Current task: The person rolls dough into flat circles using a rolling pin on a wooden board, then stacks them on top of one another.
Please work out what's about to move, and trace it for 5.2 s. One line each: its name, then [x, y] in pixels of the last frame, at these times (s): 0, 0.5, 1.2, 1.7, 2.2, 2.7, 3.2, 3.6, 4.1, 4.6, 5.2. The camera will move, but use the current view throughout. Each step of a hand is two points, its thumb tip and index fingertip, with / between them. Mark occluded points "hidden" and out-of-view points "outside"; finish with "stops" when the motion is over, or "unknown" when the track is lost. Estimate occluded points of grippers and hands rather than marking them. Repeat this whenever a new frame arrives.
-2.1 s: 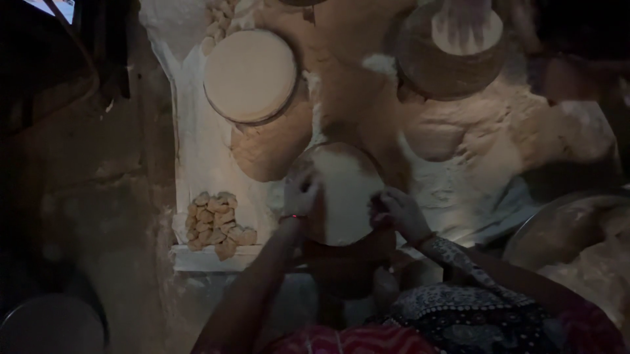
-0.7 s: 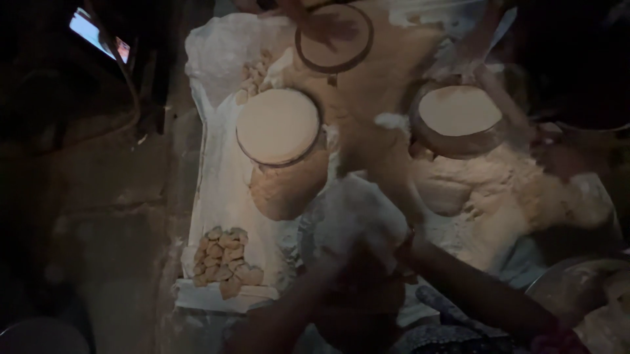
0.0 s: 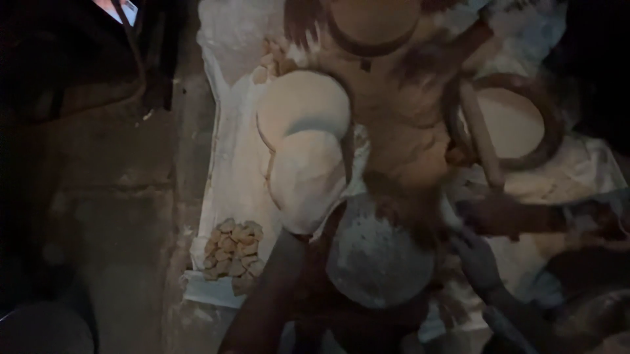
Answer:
thin round flatbread: [307, 179] [291, 112] [298, 115] [304, 112] [330, 148] stops
left hand: [311, 173]/[323, 158] [300, 113]/[282, 90] [291, 108]/[271, 90] [289, 128]/[271, 104] [308, 178]/[295, 156] [291, 291]/[287, 270] [362, 254]/[373, 251] [404, 245]/[416, 238] [415, 265]/[427, 256] [396, 262]/[409, 249] [247, 243]/[252, 240]
right hand: [456, 242]/[451, 234] [468, 270]/[459, 264] [459, 271]/[449, 267] [466, 271]/[457, 268] [456, 274]/[450, 268] [464, 271]/[458, 263] [391, 266]/[375, 249] [403, 257]/[390, 232] [391, 258]/[380, 230] [380, 263]/[368, 233] [393, 285]/[383, 246]

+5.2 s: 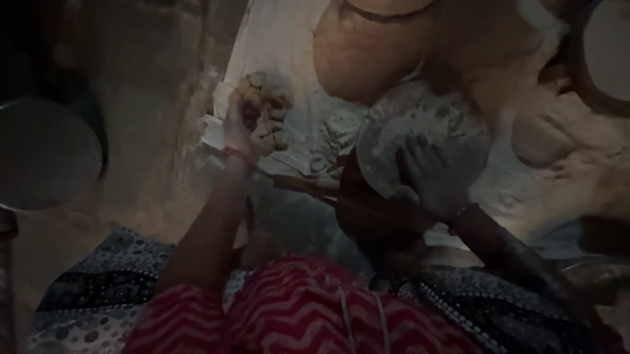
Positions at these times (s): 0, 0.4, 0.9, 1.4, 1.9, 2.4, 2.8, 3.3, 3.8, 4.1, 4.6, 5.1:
piece of flatbread dough: [248, 106] [324, 170] [320, 165] [287, 135] [377, 173] [410, 152] [410, 158] [480, 172] hidden hidden hidden hidden
small dough ball: hidden hidden hidden [276, 137] [284, 171] stops
left hand: [257, 106]/[263, 106] [323, 168]/[319, 154] [321, 163]/[322, 152] [295, 134]/[294, 126] [380, 174]/[380, 177] [315, 155]/[311, 141] [380, 163]/[384, 135] [414, 149]/[432, 134] [435, 175]/[457, 133] [452, 120]/[465, 92] [443, 61]/[457, 35] [436, 81]/[456, 58]
right hand: [399, 186]/[403, 145] [423, 163]/[414, 143] [393, 191]/[383, 170] [404, 193]/[396, 173] [390, 190]/[384, 171] [425, 166]/[426, 147] [430, 162]/[425, 150] [485, 177]/[484, 164] [487, 207]/[483, 196] [488, 208]/[483, 197] [488, 221]/[485, 208] [457, 216]/[456, 199]

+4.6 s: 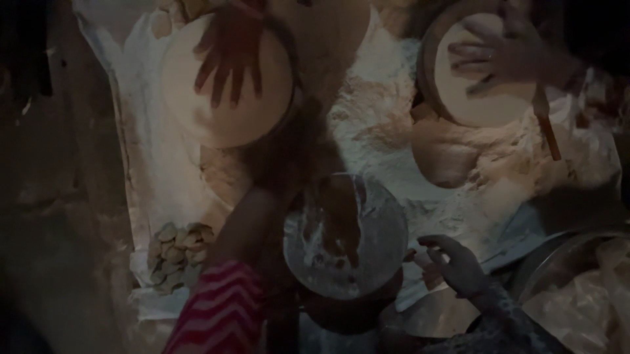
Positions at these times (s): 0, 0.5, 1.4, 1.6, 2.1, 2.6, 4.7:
wooden rolling pin: [288, 335] [288, 335] [288, 335] [355, 309] [374, 309] [364, 237] [375, 268]
piece of flatbread dough: hidden hidden [340, 224] [345, 231] [353, 238] stops
left hand: [319, 135]/[318, 110] [323, 151]/[328, 127] [340, 244]/[353, 215] [361, 276]/[363, 235] [368, 263]/[370, 229] [299, 211]/[287, 175] [320, 267]/[307, 236]
right hand: [430, 254]/[423, 240] [403, 260]/[395, 242] [388, 264]/[382, 245] [395, 280]/[389, 262] [413, 297]/[405, 280] [413, 212]/[413, 180] [489, 268]/[485, 273]

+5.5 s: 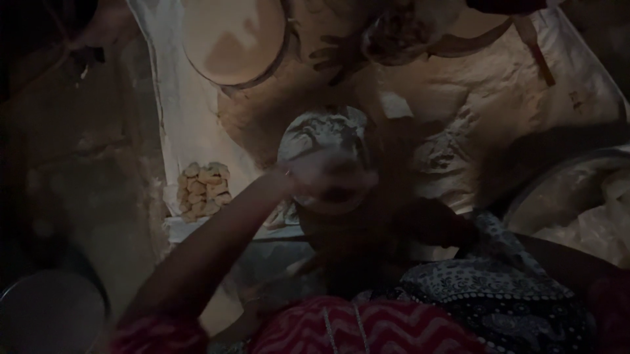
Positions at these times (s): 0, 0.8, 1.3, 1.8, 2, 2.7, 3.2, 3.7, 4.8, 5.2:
wooden rolling pin: [349, 241] [353, 240] [327, 148] [330, 196] [348, 216] [334, 156] [325, 169] [344, 219] [325, 154] [333, 224]
piece of flatbread dough: [333, 182] [326, 173] [324, 165] [324, 165] [326, 165] [325, 167] [325, 167] [320, 161] [327, 168] [320, 171]
left hand: [338, 186]/[349, 173] [337, 174]/[346, 147] [271, 129]/[245, 86] [315, 185]/[316, 157] [348, 184]/[359, 151] [277, 136]/[262, 102] [264, 152]/[246, 112] [349, 191]/[359, 154] [264, 132]/[247, 92] [320, 216]/[347, 192]
right hand: [456, 220]/[459, 230] [460, 226]/[466, 237] [395, 199]/[392, 189] [400, 204]/[398, 192] [405, 209]/[400, 200] [395, 142]/[389, 117] [391, 156]/[386, 119] [397, 212]/[392, 205] [395, 141]/[385, 118] [395, 222]/[387, 210]

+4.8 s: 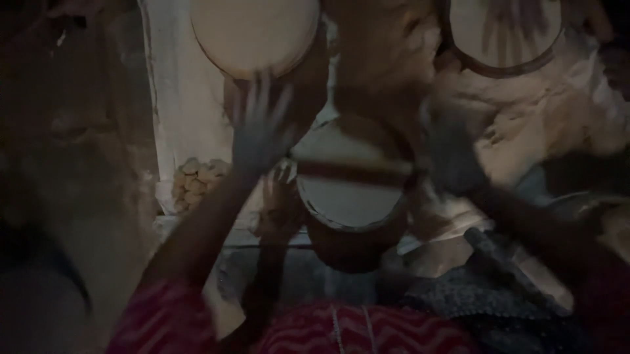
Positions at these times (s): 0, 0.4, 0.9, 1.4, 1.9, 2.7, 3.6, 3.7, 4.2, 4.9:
wooden rolling pin: [352, 162] [347, 234] [350, 205] [358, 185] [361, 185] [332, 213] [353, 216] [354, 187] [350, 239] [299, 248]
piece of flatbread dough: [349, 175] [345, 178] [363, 158] [363, 158] [363, 158] [348, 163] [349, 179] [349, 179] [349, 179] [365, 185]
left hand: [294, 133]/[286, 91] [338, 222]/[367, 202] [342, 193]/[338, 162] [290, 185]/[287, 149] [312, 184]/[309, 149] [360, 176]/[347, 137] [295, 204]/[285, 169] [299, 164]/[277, 126] [307, 205]/[293, 180] [376, 168]/[376, 149]
right hand: [422, 157]/[415, 134] [410, 237]/[404, 223] [425, 214]/[425, 204] [425, 189]/[422, 164] [428, 189]/[422, 160] [434, 219]/[425, 200] [439, 193]/[438, 169] [444, 173]/[443, 149] [427, 231]/[425, 220] [421, 182]/[410, 176]

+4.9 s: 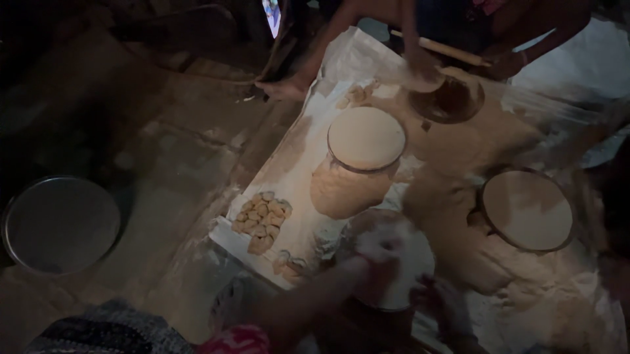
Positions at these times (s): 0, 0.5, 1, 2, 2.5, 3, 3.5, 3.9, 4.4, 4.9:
piece of flatbread dough: [389, 258] [391, 253] [400, 257] [350, 219] [322, 161] [357, 137] [369, 138] [356, 133] [372, 141] [372, 141]
small dough lump: hidden hidden hidden hidden hidden hidden hidden hidden [274, 206] [284, 216]
left hand: [401, 255]/[407, 242] [398, 254]/[403, 236] [410, 259]/[414, 243] [368, 224]/[367, 216] [339, 155]/[337, 146] [372, 141]/[370, 113] [366, 108]/[360, 91] [390, 170]/[394, 156] [288, 219]/[293, 199] [287, 210]/[284, 206]
right hand: [432, 293]/[425, 285] [407, 258]/[408, 233] [402, 251]/[401, 227] [438, 270]/[432, 262] [446, 284]/[439, 278] [460, 323]/[454, 316] [457, 339]/[452, 332] [450, 324]/[445, 316] [406, 291]/[401, 261] [407, 290]/[401, 262]

